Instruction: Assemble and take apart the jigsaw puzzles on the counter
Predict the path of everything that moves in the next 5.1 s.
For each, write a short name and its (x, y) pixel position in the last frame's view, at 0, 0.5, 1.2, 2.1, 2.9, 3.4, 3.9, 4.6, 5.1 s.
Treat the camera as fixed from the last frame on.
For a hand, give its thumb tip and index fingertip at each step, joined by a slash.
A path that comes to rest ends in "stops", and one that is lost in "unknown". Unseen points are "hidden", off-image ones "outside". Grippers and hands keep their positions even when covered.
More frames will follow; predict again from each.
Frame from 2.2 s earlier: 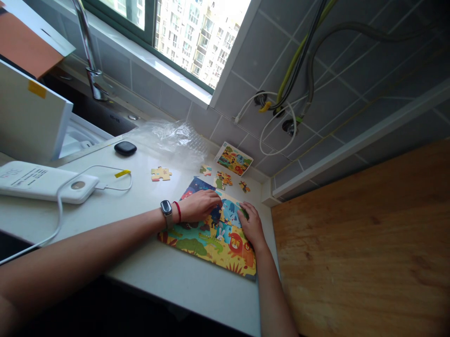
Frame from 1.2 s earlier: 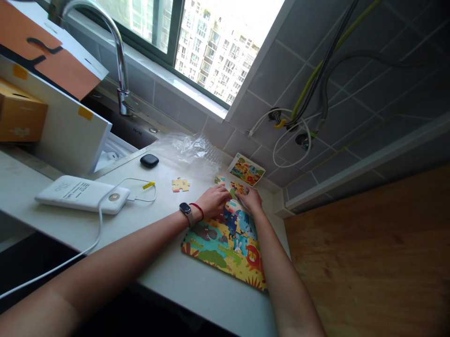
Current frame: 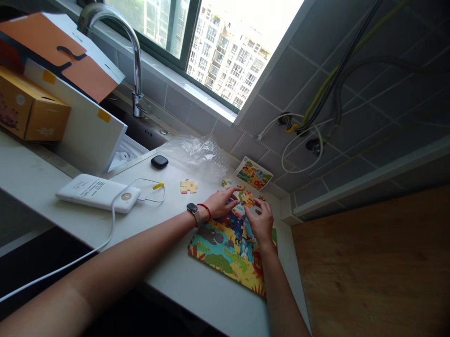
orange patterned puzzle piece: (246, 198) (239, 206) (235, 205) (242, 210) (245, 212) (246, 218) (248, 219) (230, 208) (218, 206)
orange and yellow puzzle piece: (262, 198) (262, 198) (267, 205) (254, 215) (260, 217) (255, 219) (255, 220) (252, 222) (248, 218)
left hand: (239, 202)/(242, 191) (238, 199)/(238, 201) (234, 199)/(238, 202) (250, 211)/(244, 215) (249, 213)/(241, 213) (247, 224)/(244, 221) (248, 223)/(246, 221) (236, 207)/(226, 205) (216, 203)/(209, 206)
right hand: (247, 206)/(252, 198) (260, 209)/(263, 205) (264, 207)/(270, 203) (252, 221)/(258, 213) (264, 220)/(265, 217) (258, 221)/(259, 218) (258, 221)/(260, 218) (254, 221)/(258, 214) (252, 221)/(254, 215)

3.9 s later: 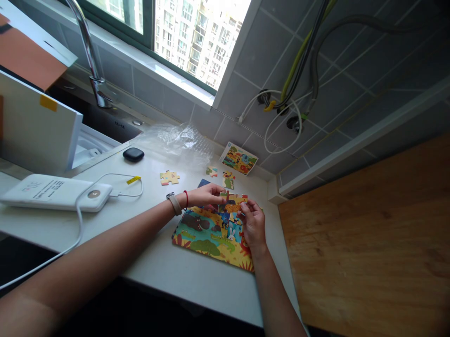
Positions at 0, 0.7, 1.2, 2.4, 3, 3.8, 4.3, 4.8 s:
orange patterned puzzle piece: (229, 201) (212, 193) (200, 193) (198, 199) stops
orange and yellow puzzle piece: (239, 202) (236, 205) (232, 202) (212, 203) (211, 202) (209, 205) stops
left hand: (230, 206)/(230, 204) (219, 192)/(210, 192) (199, 190)/(192, 194) (201, 200)/(196, 196) (201, 200)/(195, 196) (201, 200)/(196, 197) (201, 200)/(196, 197) (200, 195)/(196, 196)
right hand: (242, 203)/(244, 200) (238, 203)/(243, 196) (236, 204)/(239, 198) (217, 201)/(218, 194) (217, 203)/(218, 193) (213, 209)/(206, 204) (211, 214)/(203, 207) (220, 209)/(215, 200)

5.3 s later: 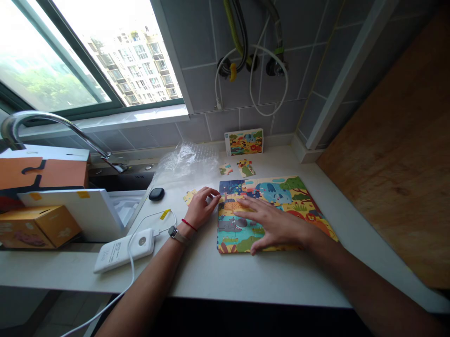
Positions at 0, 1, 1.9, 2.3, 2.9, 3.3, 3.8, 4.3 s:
yellow puzzle piece: (189, 197) (189, 197) (189, 197) (195, 194) (208, 198) (233, 191) (259, 198) (268, 214)
left hand: (219, 196)/(219, 198) (221, 197)/(222, 197) (219, 198)/(222, 196) (197, 196)/(198, 189) (208, 193)/(202, 184) (231, 186)/(222, 181) (254, 194)/(248, 192) (267, 220)/(272, 216)
right hand: (253, 252)/(235, 215) (245, 262)/(228, 224) (285, 174)/(285, 176) (288, 173)/(284, 175) (287, 173)/(285, 176) (279, 175)/(275, 175) (261, 194)/(254, 188) (273, 209)/(272, 203)

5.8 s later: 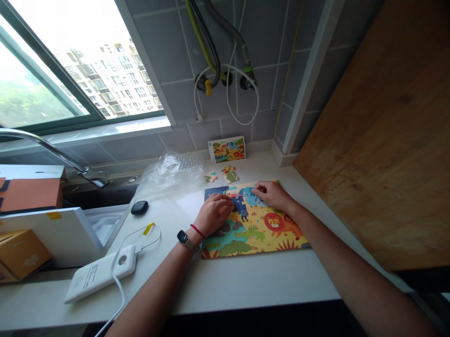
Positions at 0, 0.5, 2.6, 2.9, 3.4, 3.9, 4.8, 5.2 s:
green treetop puzzle piece: (232, 176) (232, 176) (232, 167) (240, 188) (250, 189) (246, 215) (258, 212) (262, 211)
animal-print puzzle piece: (229, 170) (229, 170) (221, 165) (223, 189) (213, 196) (219, 206) (229, 212) (237, 210)
left hand: (233, 206)/(235, 207) (227, 201)/(229, 203) (225, 199)/(227, 201) (226, 195)/(226, 195) (217, 190)/(222, 187) (226, 197)/(227, 192) (224, 208)/(236, 195) (224, 204)/(232, 200)
right hand: (252, 191)/(256, 195) (252, 192)/(256, 196) (219, 170)/(226, 170) (233, 193)/(237, 184) (238, 188)/(241, 181) (230, 204)/(237, 209) (237, 204)/(243, 200) (242, 200)/(248, 200)

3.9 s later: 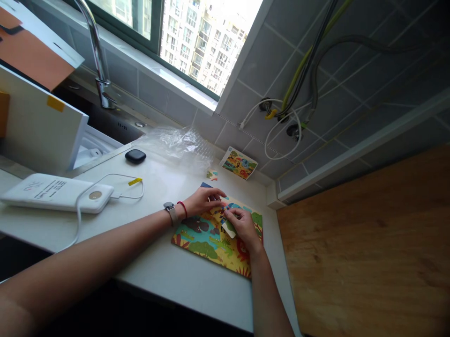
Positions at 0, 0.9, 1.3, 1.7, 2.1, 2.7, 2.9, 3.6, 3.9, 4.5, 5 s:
green treetop puzzle piece: (229, 227) (240, 231) (242, 233) (239, 235) (237, 234) (239, 229) (239, 221) (228, 205) (216, 188) (208, 184) (207, 189)
animal-print puzzle piece: (224, 209) (229, 218) (234, 221) (235, 222) (236, 223) stops
left hand: (225, 203)/(226, 198) (212, 209)/(229, 206) (214, 206)/(223, 207) (211, 204)/(218, 210) (211, 207)/(221, 213) (213, 208)/(222, 213) (218, 208)/(224, 209) (219, 205)/(226, 199) (214, 182)/(213, 181) (210, 178)/(205, 175) (210, 182)/(208, 178)
right hand: (224, 210)/(225, 218) (231, 214)/(233, 214) (232, 212)/(235, 216) (231, 216)/(231, 213) (230, 216)/(231, 213) (234, 209)/(232, 209) (240, 203)/(236, 207) (226, 211)/(232, 201) (226, 206)/(229, 200) (238, 203)/(235, 204) (236, 203)/(233, 205)

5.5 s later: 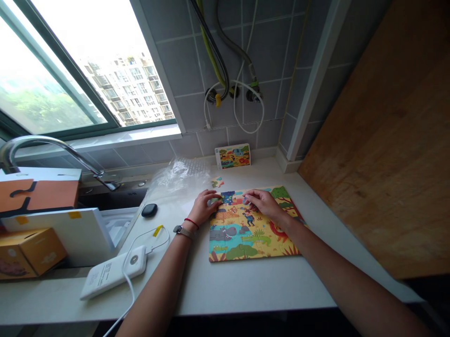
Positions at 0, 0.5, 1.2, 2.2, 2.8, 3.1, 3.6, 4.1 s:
left hand: (221, 201)/(221, 198) (212, 202)/(223, 198) (216, 196)/(221, 193) (217, 193)/(218, 189) (216, 193)/(219, 191) (216, 194)/(219, 191) (220, 194)/(221, 191) (220, 195)/(221, 190)
right hand: (244, 197)/(244, 198) (244, 198)/(243, 199) (242, 202)/(240, 204) (241, 206)/(238, 207) stops

